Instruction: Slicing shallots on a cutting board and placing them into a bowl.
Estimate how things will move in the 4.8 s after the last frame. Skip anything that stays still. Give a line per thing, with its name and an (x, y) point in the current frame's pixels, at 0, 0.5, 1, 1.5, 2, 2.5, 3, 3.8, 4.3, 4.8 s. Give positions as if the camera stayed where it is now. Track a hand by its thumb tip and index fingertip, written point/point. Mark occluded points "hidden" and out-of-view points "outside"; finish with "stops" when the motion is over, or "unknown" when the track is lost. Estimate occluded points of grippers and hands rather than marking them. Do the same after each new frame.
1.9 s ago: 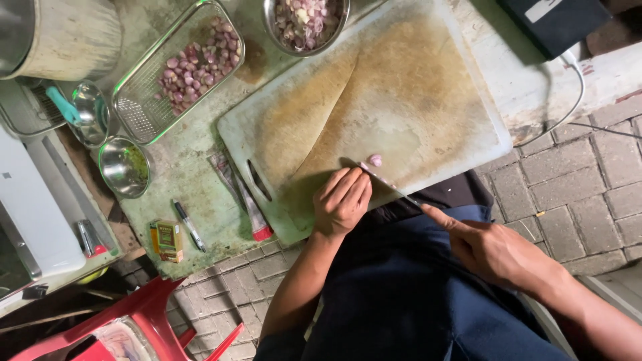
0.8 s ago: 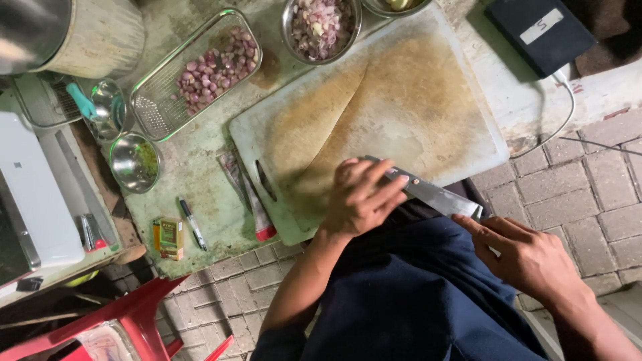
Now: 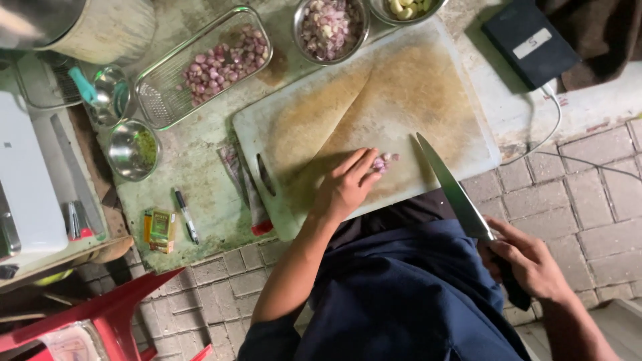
chef's knife with black handle: (468, 216) (418, 202) (398, 188) (421, 122) (440, 89) (436, 83) (454, 123) (419, 198) (413, 191) (408, 169)
peeled purple shallot: (381, 163) (386, 162) (370, 149) (338, 22) hidden hidden hidden hidden hidden hidden
left hand: (376, 170)/(375, 152) (383, 167)/(386, 151) (370, 154)/(369, 140) (336, 32)/(335, 9) (233, 45)/(232, 36) (238, 52)/(240, 48) (369, 151)/(374, 155) (383, 160)/(384, 170) (387, 157)/(387, 160) (388, 162)/(387, 165)
right hand: (496, 243)/(479, 217) (442, 222)/(424, 215) (419, 214)/(402, 201) (440, 143)/(427, 119) (453, 127)/(448, 99) (447, 121)/(439, 96) (457, 164)/(480, 101) (449, 245)/(432, 208) (445, 237)/(429, 197) (437, 208)/(413, 168)

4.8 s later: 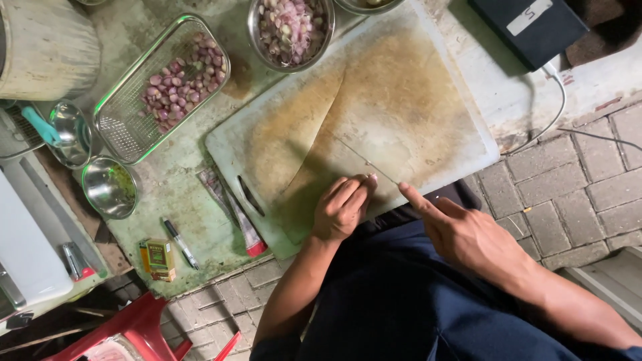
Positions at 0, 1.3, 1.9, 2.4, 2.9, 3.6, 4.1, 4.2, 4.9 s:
chef's knife with black handle: (395, 183) (447, 214) (414, 202) (447, 220) (426, 214) (432, 219) (414, 207) (409, 204) (427, 215)
right hand: (431, 223)/(401, 183) (497, 260)/(466, 226) (456, 245)/(429, 207) (494, 265)/(466, 231) (468, 262)/(443, 222) (478, 262)/(450, 228) (456, 253)/(431, 213) (451, 249)/(425, 210) (473, 260)/(446, 221)

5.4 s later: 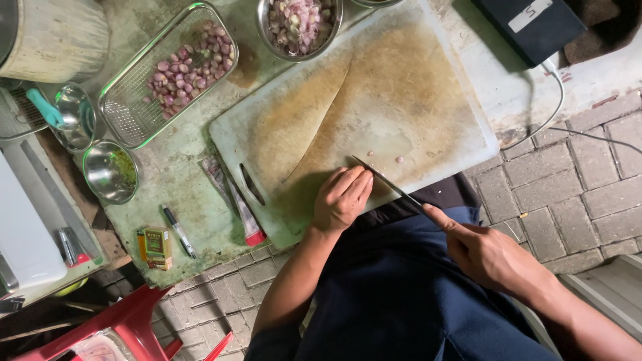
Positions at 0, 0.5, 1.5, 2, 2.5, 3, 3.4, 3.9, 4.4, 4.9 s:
chef's knife with black handle: (412, 201) (441, 190) (466, 203) (429, 208) (423, 206) (416, 203) (417, 207) (406, 208) (372, 131) (445, 171)
peeled purple shallot: (368, 168) (388, 153) (373, 161) (376, 164) (376, 168) (369, 167) (370, 172) (359, 172) (307, 46) hidden
left hand: (371, 171)/(371, 173) (370, 169)/(370, 167) (368, 171)/(363, 151) (384, 176)/(378, 154) (376, 172)/(374, 160) (369, 169)/(365, 157) (371, 175)/(367, 162) (361, 174)/(357, 163) (314, 61)/(306, 46) (291, 31)/(298, 20)
right hand: (454, 243)/(428, 205) (469, 228)/(446, 199) (496, 228)/(477, 200) (455, 230)/(431, 209) (449, 226)/(425, 207) (444, 220)/(420, 207) (448, 225)/(424, 206) (432, 227)/(410, 205) (393, 157)/(374, 128) (471, 201)/(449, 169)

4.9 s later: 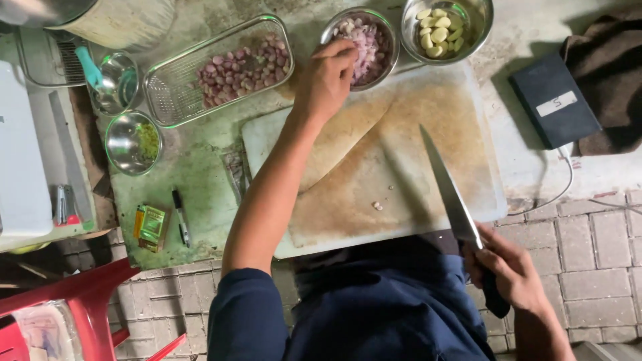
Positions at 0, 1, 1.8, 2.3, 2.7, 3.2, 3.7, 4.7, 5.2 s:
chef's knife with black handle: (460, 219) (431, 263) (414, 245) (462, 166) (454, 155) (453, 156) (450, 169) (417, 243) (417, 247)
left hand: (350, 60)/(358, 52) (380, 209)/(380, 197) (364, 183)/(366, 182) (348, 64)/(344, 75) (239, 62)/(246, 68) (242, 74)/(249, 57) (382, 200)/(389, 203) (381, 194)/(380, 196) (379, 192)/(382, 197)
right hand: (480, 252)/(464, 218) (458, 287)/(432, 265) (442, 269)/(414, 250) (468, 196)/(458, 182) (460, 192)/(453, 159) (458, 192)/(454, 159) (454, 204)/(443, 198) (439, 295)/(432, 255) (440, 303)/(432, 262)

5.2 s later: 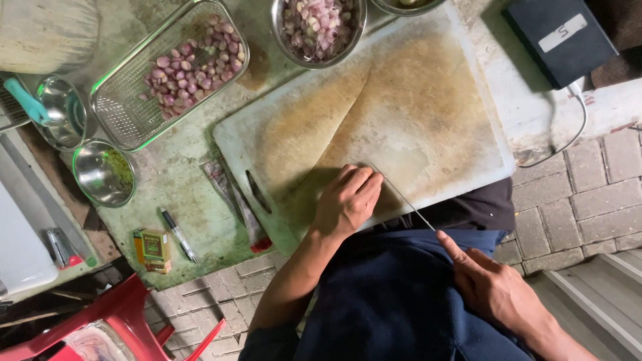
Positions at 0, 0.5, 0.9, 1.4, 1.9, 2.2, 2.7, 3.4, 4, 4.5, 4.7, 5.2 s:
chef's knife with black handle: (425, 221) (426, 209) (432, 227) (415, 207) (431, 227) (426, 221) (425, 220) (420, 205) (425, 223) (419, 210) (420, 218) (410, 205)
left hand: (375, 176)/(379, 180) (379, 181)/(380, 183) (379, 179)/(380, 183) (378, 182)/(380, 187) (381, 184)/(381, 187) (379, 181)/(379, 188) (379, 185)/(380, 189) stops
right hand: (457, 272)/(443, 235) (461, 258)/(444, 223) (466, 277)/(453, 240) (448, 253)/(430, 216) (466, 277)/(448, 242) (457, 271)/(442, 232) (460, 270)/(443, 231) (453, 249)/(436, 212) (458, 271)/(440, 252) (455, 257)/(434, 229) (454, 266)/(437, 227) (444, 249)/(425, 208)

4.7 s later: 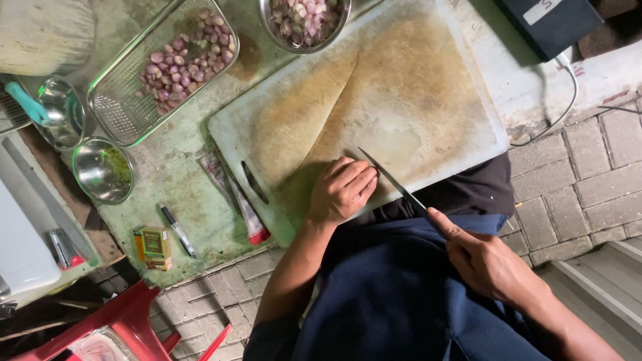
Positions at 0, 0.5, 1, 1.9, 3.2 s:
chef's knife with black handle: (416, 202) (405, 189) (413, 200) (436, 192) (464, 207)
left hand: (374, 171)/(374, 173) (372, 170)/(372, 175) (372, 170)/(372, 174) (379, 165)/(373, 176) (386, 176)/(380, 159)
right hand: (452, 248)/(433, 210) (441, 231)/(420, 191) (448, 246)/(429, 236) (464, 229)/(442, 206) (495, 231)/(475, 207)

